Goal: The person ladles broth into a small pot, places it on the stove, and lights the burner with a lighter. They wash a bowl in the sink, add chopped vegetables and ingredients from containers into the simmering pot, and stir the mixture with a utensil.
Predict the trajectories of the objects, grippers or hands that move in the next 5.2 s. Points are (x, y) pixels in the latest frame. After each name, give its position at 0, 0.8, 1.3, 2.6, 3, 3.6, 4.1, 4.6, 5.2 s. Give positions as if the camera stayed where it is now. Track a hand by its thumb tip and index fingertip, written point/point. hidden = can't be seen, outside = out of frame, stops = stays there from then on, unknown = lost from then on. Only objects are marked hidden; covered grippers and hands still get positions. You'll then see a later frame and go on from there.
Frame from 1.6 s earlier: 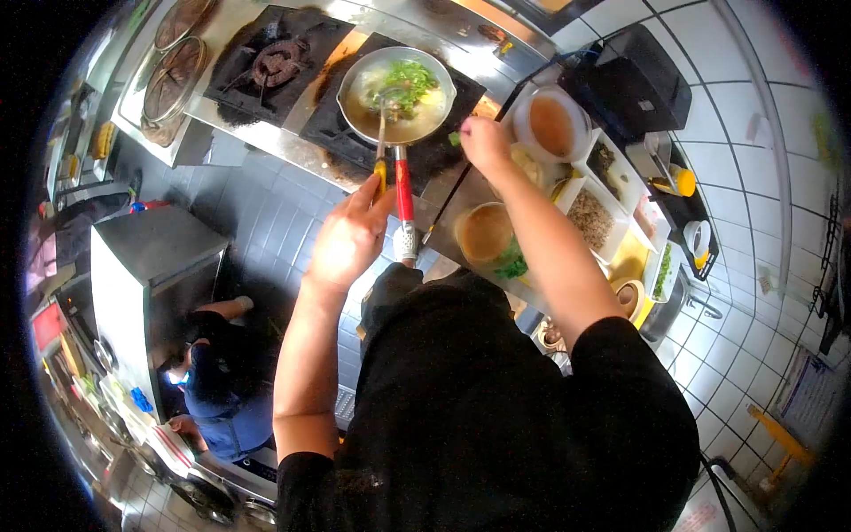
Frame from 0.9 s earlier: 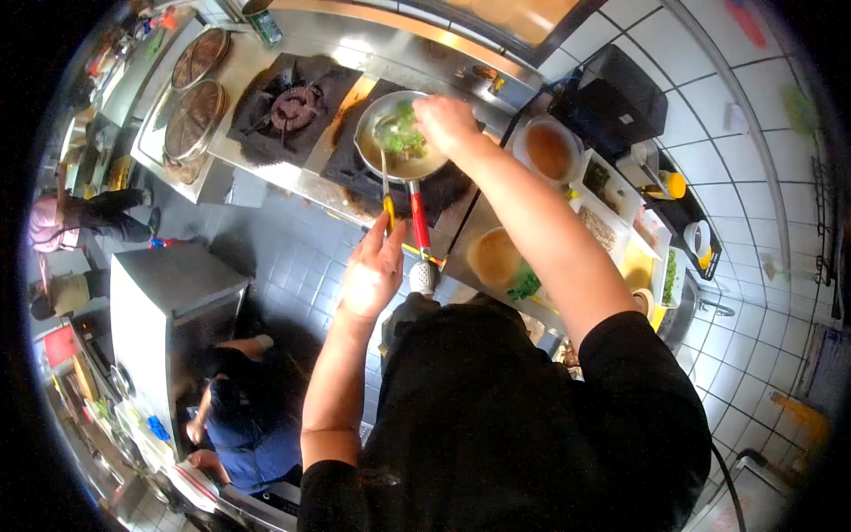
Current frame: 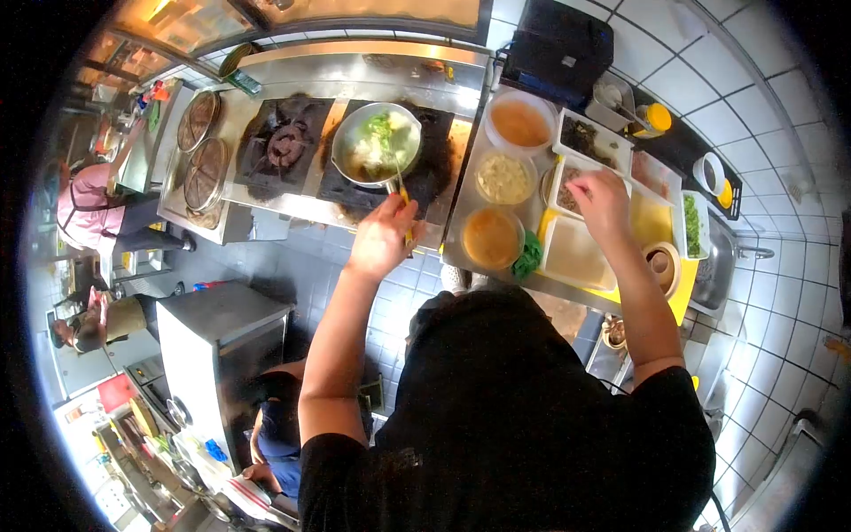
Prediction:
metal ladle with yellow handle: (400, 182) (392, 174) (361, 186) (358, 198) (336, 198) (342, 203) (355, 209) (360, 212) (430, 264)
left hand: (414, 223)/(412, 207) (405, 219)/(407, 211) (366, 236)/(369, 221) (360, 250)/(365, 231) (343, 254)/(346, 238) (340, 270)/(346, 255) (349, 275)/(354, 260) (353, 285)/(360, 270) (388, 304)/(400, 293)
right hand: (571, 186)/(579, 187) (606, 297)/(610, 296) (551, 309)/(555, 309) (528, 312)/(533, 311) (426, 292)/(432, 287) (371, 243)/(378, 245) (404, 272)/(401, 272) (396, 235)/(393, 232) (495, 289)/(490, 288)

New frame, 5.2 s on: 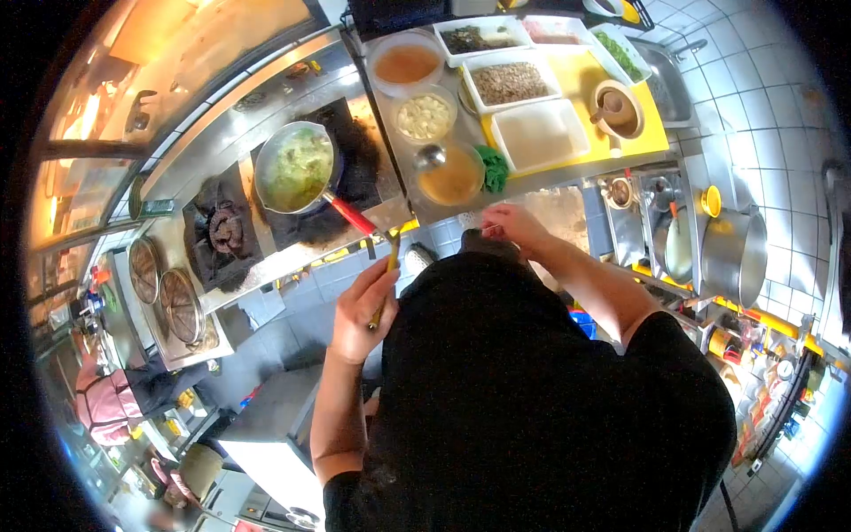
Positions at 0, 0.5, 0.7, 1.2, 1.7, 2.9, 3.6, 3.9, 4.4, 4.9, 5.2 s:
metal ladle with yellow handle: (402, 226) (429, 221) (432, 222) (435, 224) (432, 217) (271, 231) (262, 245) (265, 247) (330, 238) (317, 232) (324, 232)
left hand: (390, 290)/(393, 272) (417, 277)/(425, 256) (419, 276)/(427, 256) (418, 273)/(426, 255) (408, 258)/(414, 244) (296, 282)/(289, 264) (299, 310)/(292, 290) (310, 312)/(301, 295) (361, 299)/(358, 282) (357, 300)/(353, 283) (354, 294)/(350, 277)
right hand: (482, 215)/(478, 218) (500, 212)/(495, 217) (506, 213)/(501, 218) (510, 211)/(505, 216) (515, 210)/(508, 214) (504, 203)/(499, 208) (425, 222)/(422, 229) (369, 224)/(367, 231) (362, 229)/(360, 234) (362, 232)/(361, 236) (372, 236)/(372, 240)

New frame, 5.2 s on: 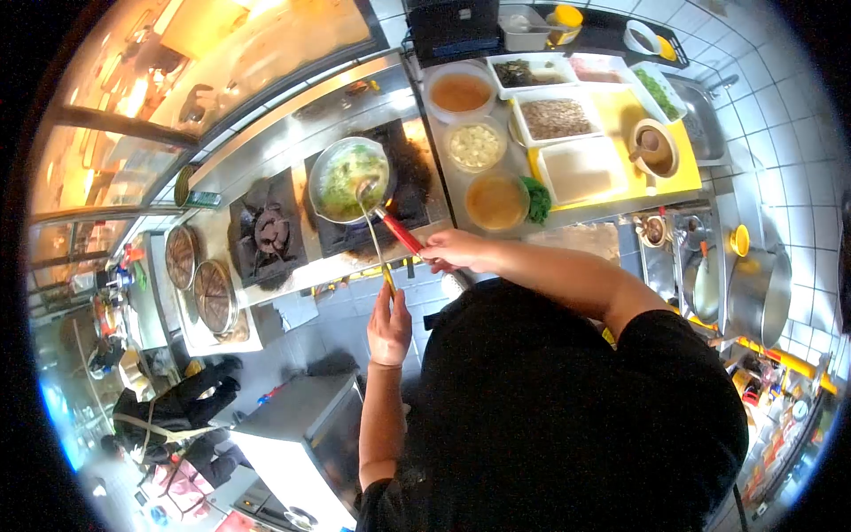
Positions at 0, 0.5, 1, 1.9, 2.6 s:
metal ladle with yellow handle: (376, 245) (419, 149) (482, 98) (469, 95) (377, 188)
left hand: (398, 306)/(397, 289) (412, 199)/(408, 182) (489, 127)/(490, 115) (444, 102)/(441, 103) (411, 226)/(406, 209)
right hand: (421, 253)/(419, 257) (573, 235)/(563, 237) (630, 249)/(624, 252) (632, 223)/(627, 226) (623, 218)/(618, 222)

